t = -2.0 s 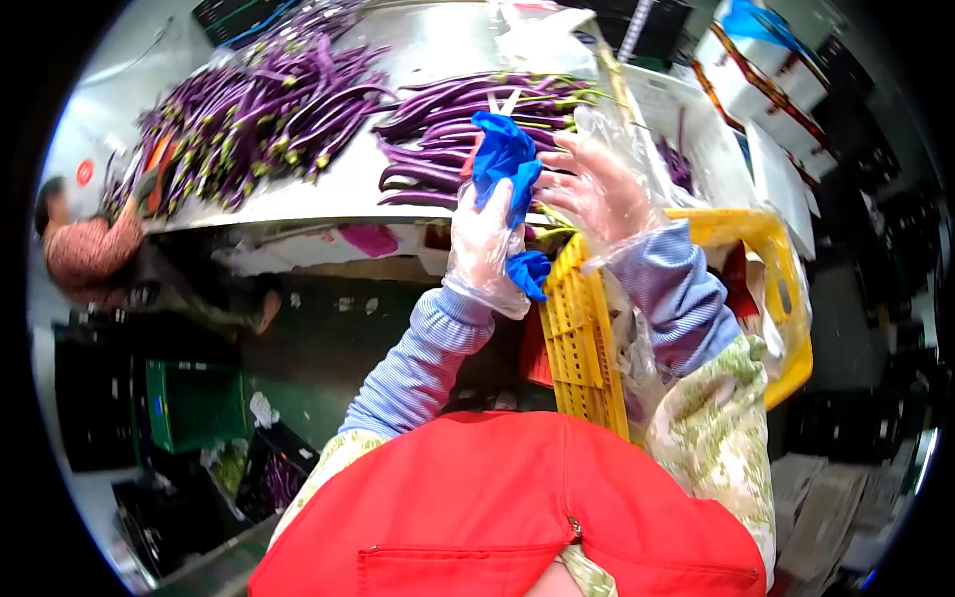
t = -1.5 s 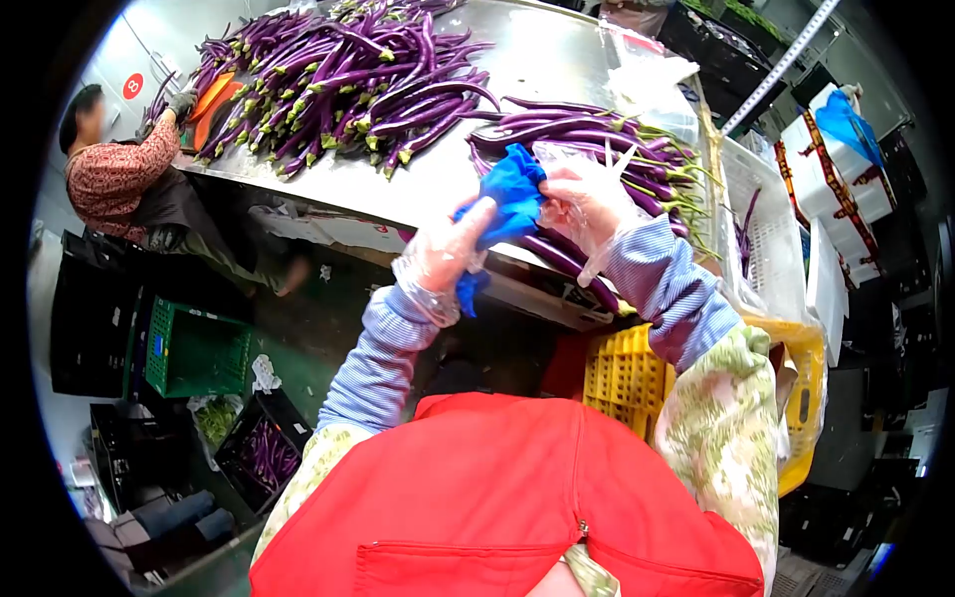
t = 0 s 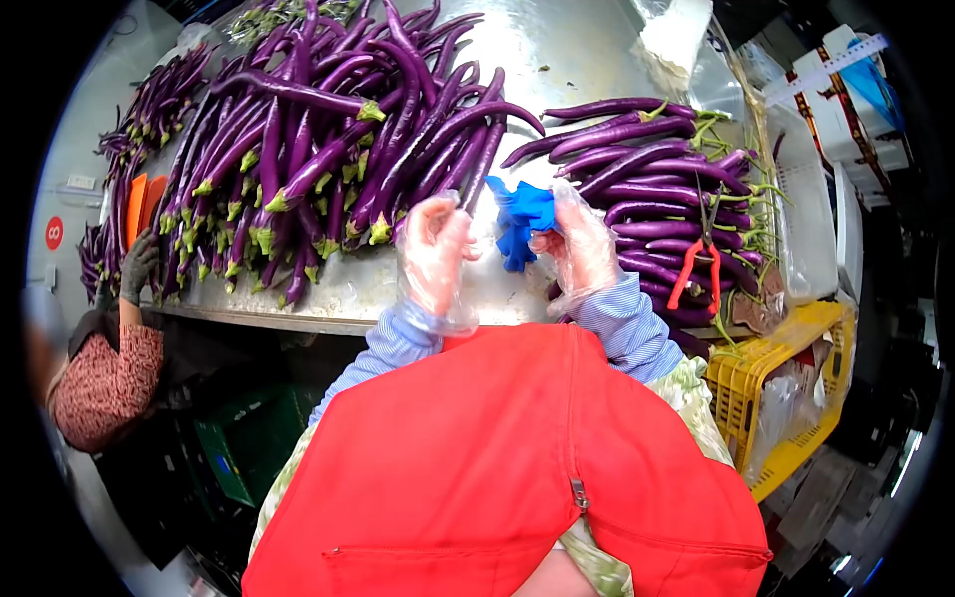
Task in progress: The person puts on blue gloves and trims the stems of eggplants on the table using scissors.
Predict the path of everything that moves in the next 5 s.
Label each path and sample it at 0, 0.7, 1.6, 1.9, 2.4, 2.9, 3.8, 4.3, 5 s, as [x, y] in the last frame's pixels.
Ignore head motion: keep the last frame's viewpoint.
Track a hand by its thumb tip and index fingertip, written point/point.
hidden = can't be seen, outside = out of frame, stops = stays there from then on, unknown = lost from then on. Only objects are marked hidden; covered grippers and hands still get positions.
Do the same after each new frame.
blue rubber glove: [528, 206] [535, 213] [579, 216] [572, 242] [610, 208] [783, 113] [624, 117] [597, 147] [587, 192]
left hand: [468, 217]/[453, 201] [522, 232]/[525, 234] [570, 236]/[564, 231] [560, 216]/[570, 226] [543, 189]/[568, 190] [492, 141]/[501, 150] [567, 168]/[527, 73] [556, 175]/[553, 163] [568, 192]/[565, 193]
right hand: [558, 199]/[539, 200] [556, 231]/[565, 235] [571, 230]/[589, 192] [591, 213]/[583, 209] [648, 214]/[627, 148] [692, 70]/[672, 45] [653, 55]/[621, 42] [619, 156]/[608, 108] [593, 192]/[592, 137]

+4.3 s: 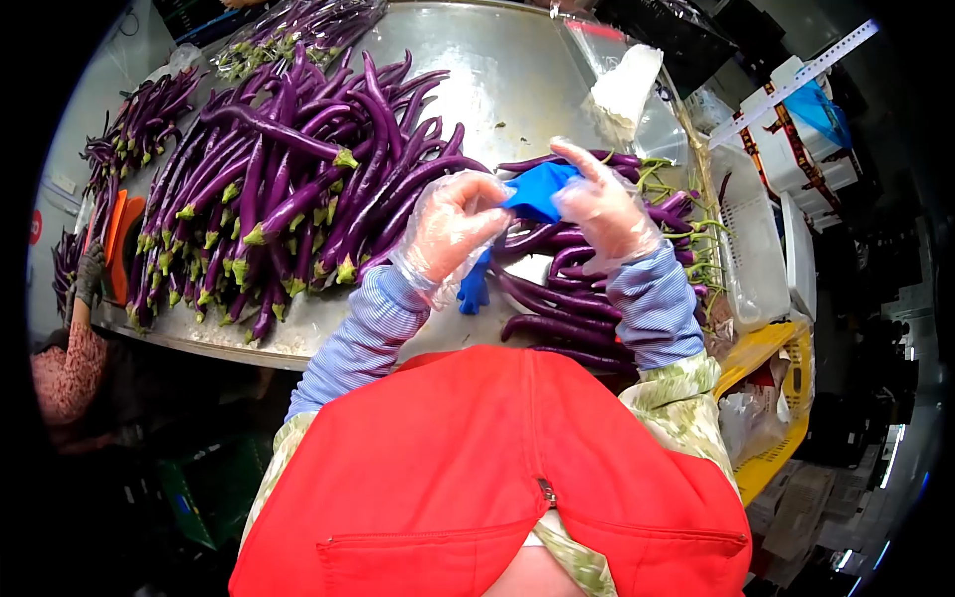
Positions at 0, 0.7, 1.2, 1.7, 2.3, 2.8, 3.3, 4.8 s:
blue rubber glove: [540, 191] [533, 233] [535, 241] [535, 246] [502, 186] [499, 194] [500, 217] [522, 227]
left hand: [504, 217]/[502, 207] [516, 233]/[513, 234] [519, 236]/[512, 237] [518, 234]/[515, 237] [449, 181]/[459, 189] [476, 165]/[493, 176] [495, 237]/[485, 229] [563, 360]/[573, 355]
right hand: [560, 198]/[552, 157] [537, 232]/[538, 184] [550, 241]/[534, 203] [560, 225]/[540, 196] [596, 201]/[574, 189] [510, 240]/[525, 195] [510, 237]/[502, 233] [522, 266]/[554, 243]

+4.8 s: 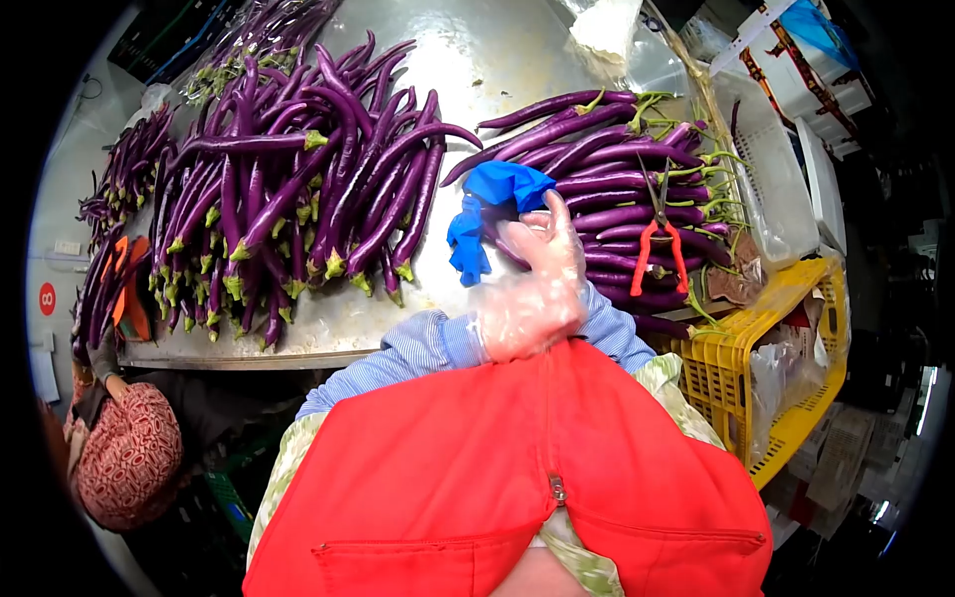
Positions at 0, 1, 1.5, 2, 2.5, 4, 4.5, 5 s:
blue rubber glove: [507, 185] [525, 179] [516, 186] [521, 186] [514, 185] [503, 191] [612, 151] [612, 199]
left hand: [565, 327]/[576, 320] [536, 218]/[542, 226] [544, 244]/[543, 250] [564, 262]/[560, 273] [590, 310]/[592, 299] [536, 238]/[527, 237] [630, 251]/[629, 242] [630, 291]/[637, 283]
right hand: [513, 228]/[547, 197] [548, 234]/[533, 206] [546, 243]/[531, 208] [569, 235]/[560, 229] [573, 225]/[572, 208] [527, 189]/[497, 176] [581, 142]/[557, 113] [585, 205]/[566, 181]

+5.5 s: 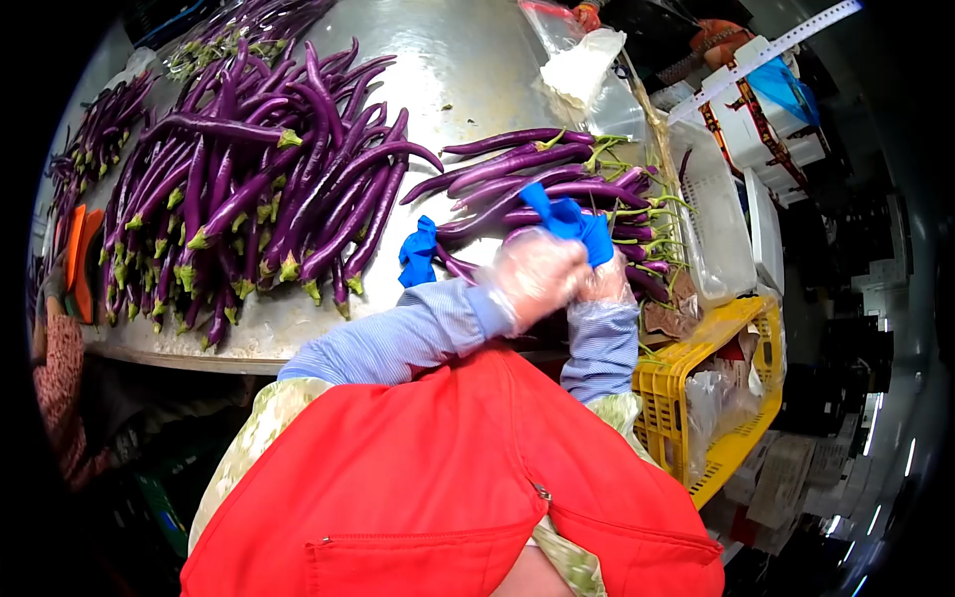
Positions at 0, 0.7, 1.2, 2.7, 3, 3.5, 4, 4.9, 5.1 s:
blue rubber glove: [575, 224] [568, 218] [572, 178] [617, 155] [627, 186] [592, 197] [596, 211] [598, 211] [604, 212]
left hand: [579, 273]/[575, 265] [554, 158]/[547, 151] [574, 225]/[571, 221] [623, 232]/[625, 219] [588, 177]/[577, 162] [539, 176]/[542, 184] [544, 166]/[542, 171] [528, 190]/[530, 193] [538, 191]/[542, 188]
right hand: [580, 204]/[559, 197] [524, 204]/[506, 182] [583, 168]/[566, 143] [686, 130]/[616, 86] [680, 144]/[617, 104] [584, 157]/[538, 140] [575, 183]/[577, 144] [554, 197]/[548, 171] [625, 170]/[574, 136]

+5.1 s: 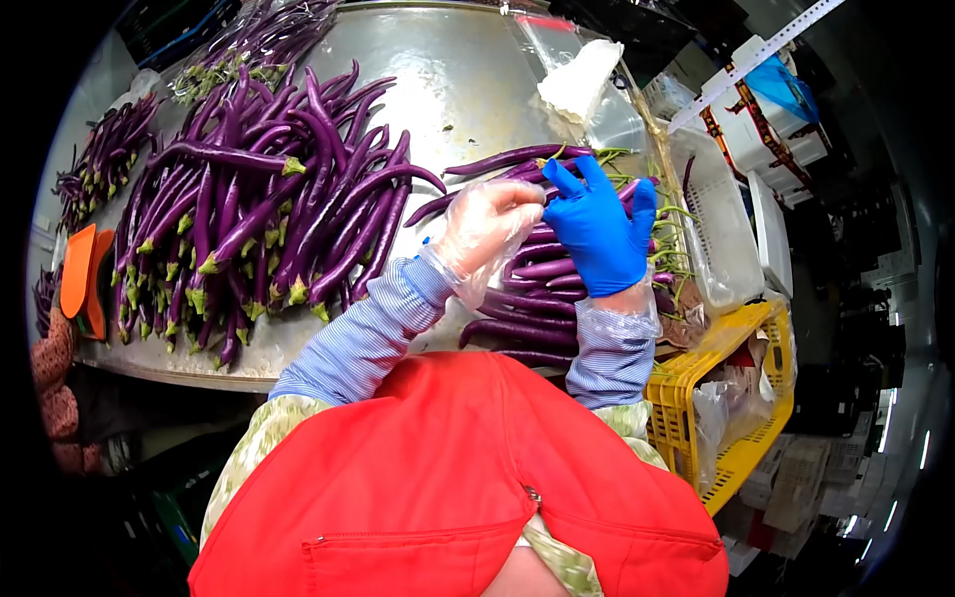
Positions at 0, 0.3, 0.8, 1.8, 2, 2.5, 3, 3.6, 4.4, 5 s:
blue rubber glove: [600, 230] [606, 231] [592, 229] [590, 207] [582, 199] [588, 192] [568, 176] [544, 134] [579, 147] [530, 131]
left hand: [534, 213]/[538, 209] [548, 217]/[547, 215] [541, 223]/[535, 219] [571, 273]/[572, 241] [565, 258]/[568, 243] [579, 278]/[579, 272] [544, 244]/[550, 219] [520, 145]/[525, 131] [540, 206]/[528, 209] [495, 163]/[496, 162]
right hand: [619, 187]/[568, 156] [659, 188]/[579, 155] [613, 184]/[562, 162] [620, 182]/[605, 155] [607, 166]/[582, 148] [637, 156]/[585, 131] [609, 139]/[576, 111] [504, 122]/[534, 98] [599, 94]/[581, 81] [509, 131]/[513, 135]

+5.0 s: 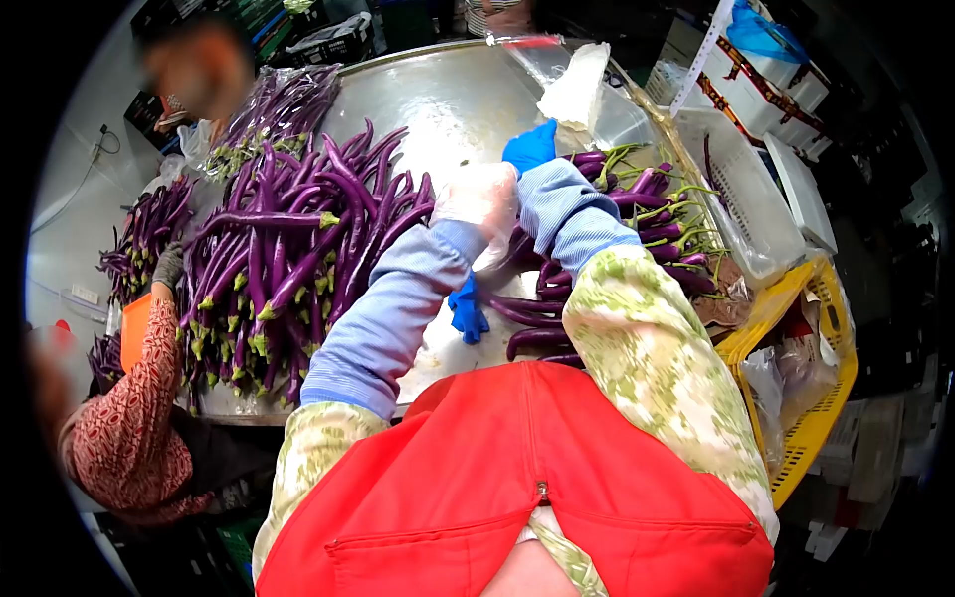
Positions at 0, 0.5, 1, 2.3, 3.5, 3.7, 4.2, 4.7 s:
blue rubber glove: [531, 148] [555, 155] [513, 297] [511, 236] [584, 177] [554, 188] [581, 313] [489, 301]
left hand: [498, 183]/[499, 182] [475, 184]/[470, 176] [402, 241]/[412, 233] [506, 283]/[511, 290] [579, 374]/[577, 346] [552, 258]/[556, 251] [417, 174]/[418, 169] [441, 173]/[443, 183]
right hand: [512, 153]/[518, 155] [523, 131]/[513, 135] [473, 280]/[464, 276] [486, 207]/[477, 211] [603, 133]/[576, 126] [546, 144]/[525, 144] [528, 310]/[515, 288] [441, 286]/[448, 256]

